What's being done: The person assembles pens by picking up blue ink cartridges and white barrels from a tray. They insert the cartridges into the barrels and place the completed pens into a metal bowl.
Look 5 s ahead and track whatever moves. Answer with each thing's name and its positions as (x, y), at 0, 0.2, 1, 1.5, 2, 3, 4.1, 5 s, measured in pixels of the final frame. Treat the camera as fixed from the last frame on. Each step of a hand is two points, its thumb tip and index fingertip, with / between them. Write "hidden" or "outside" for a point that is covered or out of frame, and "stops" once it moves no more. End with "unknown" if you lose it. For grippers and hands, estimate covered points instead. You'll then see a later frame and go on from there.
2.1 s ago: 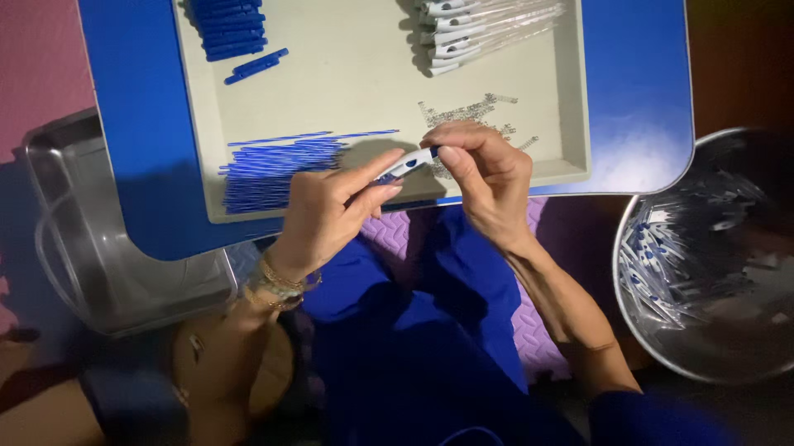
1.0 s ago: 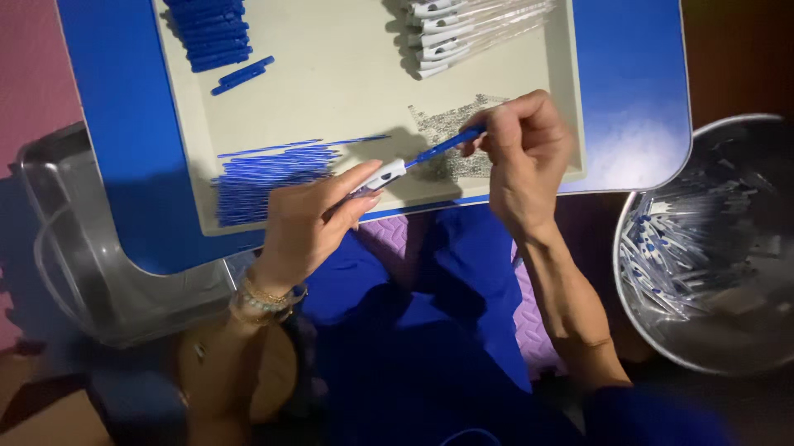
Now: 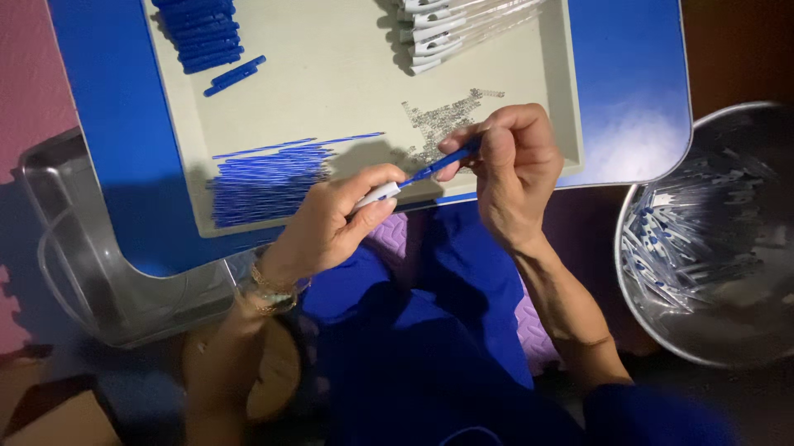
white and clear pen barrel: (366, 201) (365, 200) (355, 196) (359, 194) (356, 194) (363, 193) (419, 189) hidden
blue pen plunger: (449, 159) (450, 159) (454, 151) (427, 163) (411, 170) (404, 177) (448, 169) hidden
left hand: (390, 207)/(405, 180) (389, 207)/(403, 181) (380, 202)/(391, 170) (383, 199)/(394, 171) (383, 198)/(387, 170) (384, 200)/(388, 173) (419, 192)/(440, 173) (272, 94)/(270, 83)
right hand: (497, 128)/(489, 130) (503, 128)/(492, 129) (510, 124)/(500, 120) (470, 137)/(464, 134) (436, 155)/(443, 147) (419, 167)/(427, 157) (475, 189)/(454, 150) (673, 182)/(691, 164)

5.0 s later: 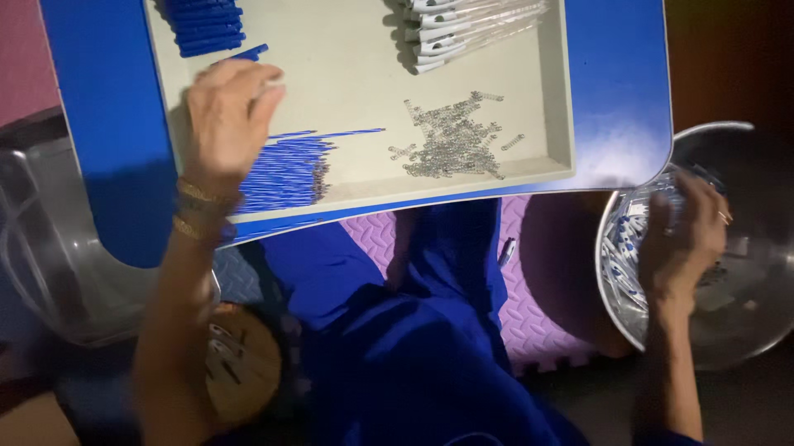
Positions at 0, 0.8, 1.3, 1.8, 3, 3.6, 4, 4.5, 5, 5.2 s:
thin blue ink cartridge: (334, 134) (349, 113) (358, 123) (341, 100) (266, 71) (201, 75) hidden hidden hidden hidden
small metal spring: hidden (396, 113) (393, 126) (389, 120) (335, 91) hidden hidden hidden hidden hidden
white and clear pen barrel: hidden hidden hidden hidden (406, 102) (256, 99) (188, 125) (213, 116) (238, 104) (264, 117)
blue pen plunger: (234, 68) (234, 68) (234, 68) (234, 68) (234, 68) (234, 68) (232, 72) (252, 87) (282, 109) (300, 116)
blue pen plunger: (246, 56) (246, 56) (246, 56) (246, 56) (246, 56) (246, 56) (236, 64) (285, 66) stops
left hand: (278, 84)/(276, 73) (345, 119)/(342, 115) (347, 121)/(352, 118) (320, 109)/(230, 19) (307, 81)/(318, 73) (272, 98)/(263, 64) (167, 102)/(181, 62) (237, 120)/(239, 93) (270, 101)/(274, 96) (298, 111)/(299, 106)
right hand: (659, 190)/(675, 174) (409, 109)/(411, 104) (407, 123)/(403, 124) (397, 126)/(397, 116) (406, 98)/(423, 92) (284, 121)/(279, 105) (272, 56)/(265, 50) (336, 71)/(319, 58) (302, 143)/(302, 126) (309, 146)/(310, 134)

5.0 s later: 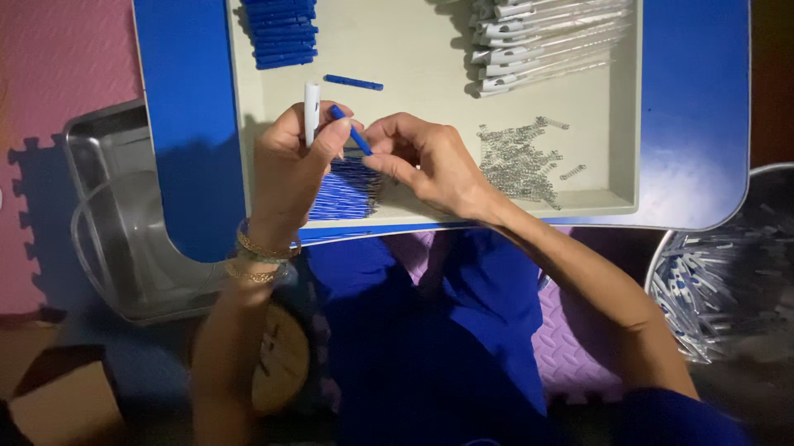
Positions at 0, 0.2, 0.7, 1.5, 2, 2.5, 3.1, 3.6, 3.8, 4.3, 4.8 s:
white and clear pen barrel: (311, 124) (334, 137) (372, 149) (380, 153) (388, 156) (390, 155) (406, 160) (407, 164) (410, 164) (416, 173) (461, 185)
blue pen plunger: (351, 130) (367, 137) (452, 82) (448, 105) (447, 112) (444, 117) hidden hidden hidden hidden (491, 158)
left hand: (343, 122)/(344, 117) (367, 134)/(367, 127) (382, 158)/(391, 125) (386, 167)/(400, 133) (399, 165)/(416, 147) (398, 168)/(415, 155) (413, 171)/(426, 147) (414, 174)/(425, 152) (415, 176)/(428, 158) (422, 187)/(429, 177) (450, 195)/(445, 217)
right hand: (366, 163)/(366, 145) (371, 166)/(373, 154) (452, 80)/(444, 77) (434, 114)/(436, 118) (430, 128)/(432, 131) (451, 114)/(445, 99) (447, 129)/(441, 118) (442, 138)/(443, 134) (453, 132)/(442, 129) (452, 150)/(428, 142) (492, 195)/(471, 149)

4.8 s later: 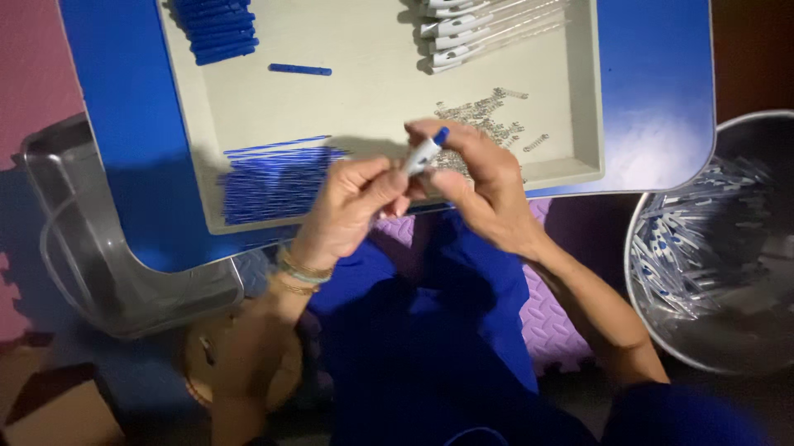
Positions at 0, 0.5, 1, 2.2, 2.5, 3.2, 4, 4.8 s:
thin blue ink cartridge: (280, 142) (280, 142) hidden (289, 144) (287, 150) (312, 160) (321, 80) (315, 78)
small metal spring: hidden hidden hidden (375, 143) (351, 140) (347, 158) (368, 106) (361, 99)
left hand: (404, 179)/(404, 202) (304, 125)/(303, 112) (302, 135)/(291, 141) (299, 143)/(290, 142) (297, 146)/(294, 145) (314, 158)/(314, 150) (333, 85)/(350, 75) (322, 81)/(340, 70)
right hand: (439, 176)/(417, 128) (715, 221)/(717, 235) (573, 141)/(578, 121) (390, 149)/(383, 138) (366, 141)/(359, 139) (357, 159)/(352, 156) (514, 53)/(500, 28) (511, 36)/(514, 26)

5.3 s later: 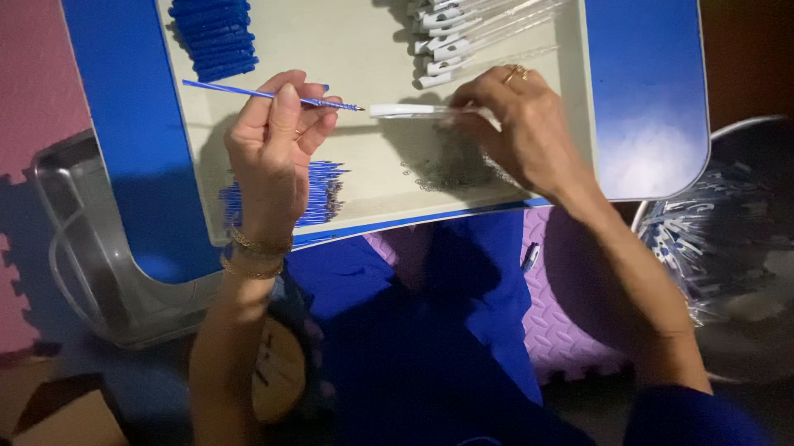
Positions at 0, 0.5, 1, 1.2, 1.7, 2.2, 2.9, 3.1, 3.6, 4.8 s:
blue pen plunger: (313, 87) (313, 87) (313, 87) (313, 87) (286, 84) (328, 76) (358, 104) (361, 110) (358, 129) (352, 110)
thin blue ink cartridge: (273, 95) (233, 104) (172, 93) (237, 104) hidden hidden hidden hidden hidden hidden
small metal spring: (336, 105) (305, 113) hidden hidden hidden hidden hidden hidden hidden hidden
white and clear pen barrel: (437, 111) (405, 122) (337, 143) (303, 139) (269, 154) (275, 174) (325, 168) (327, 176) (324, 204) (348, 188)
left hand: (287, 94)/(306, 79) (264, 99)/(284, 89) (233, 98)/(262, 94) (282, 129)/(257, 72) (243, 120)/(242, 67) (273, 140)/(289, 103) (331, 174)/(344, 129) (334, 180)/(354, 139) (331, 180)/(362, 178) (348, 152)/(371, 135)
right hand: (446, 122)/(452, 103) (414, 131)/(424, 117) (345, 166)/(347, 146) (315, 163)/(324, 146) (309, 84)/(304, 75) (327, 96)/(338, 95) (337, 123)/(365, 123) (338, 142)/(359, 130) (346, 134)/(358, 127) (391, 171)/(385, 174)

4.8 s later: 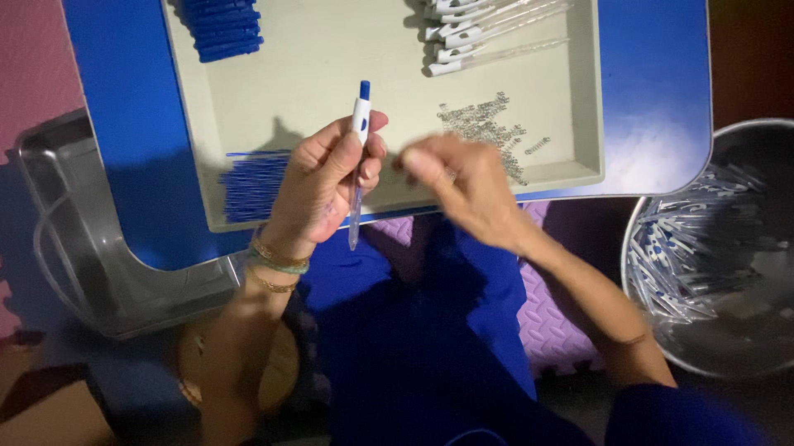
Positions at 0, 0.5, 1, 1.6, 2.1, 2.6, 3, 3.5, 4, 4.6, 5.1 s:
thin blue ink cartridge: hidden hidden (304, 153) (319, 147) (357, 166) (379, 181) (342, 148) (301, 98) (264, 89) hidden hidden
small metal spring: hidden hidden hidden hidden (424, 158) (399, 183) (392, 162) (361, 110) (330, 99) hidden hidden
white and clear pen barrel: (496, 55) (496, 55) (496, 55) (496, 55) (496, 55) (496, 55) (496, 55) (494, 62) (428, 109) (254, 112) (198, 135)
blue pen plunger: hidden hidden hidden hidden hidden hidden hidden hidden hidden (212, 49) (254, 73)
left hand: (360, 135)/(382, 120) (318, 141)/(331, 106) (300, 152)/(296, 154) (307, 145)/(310, 146) (334, 169)/(351, 166) (351, 187)/(372, 181) (379, 151)/(391, 180) (331, 96)/(347, 97) (301, 83)/(316, 68) (240, 106)/(242, 77) (199, 120)/(209, 79)
right hand: (405, 155)/(397, 159) (647, 199)/(657, 188) (700, 249)/(720, 225) (554, 136)/(555, 129) (438, 159)/(439, 162) (405, 185)/(402, 183) (401, 168)/(408, 164) (517, 67)/(518, 53) (457, 117)/(453, 99) (302, 120)/(311, 113) (303, 75)/(278, 52)

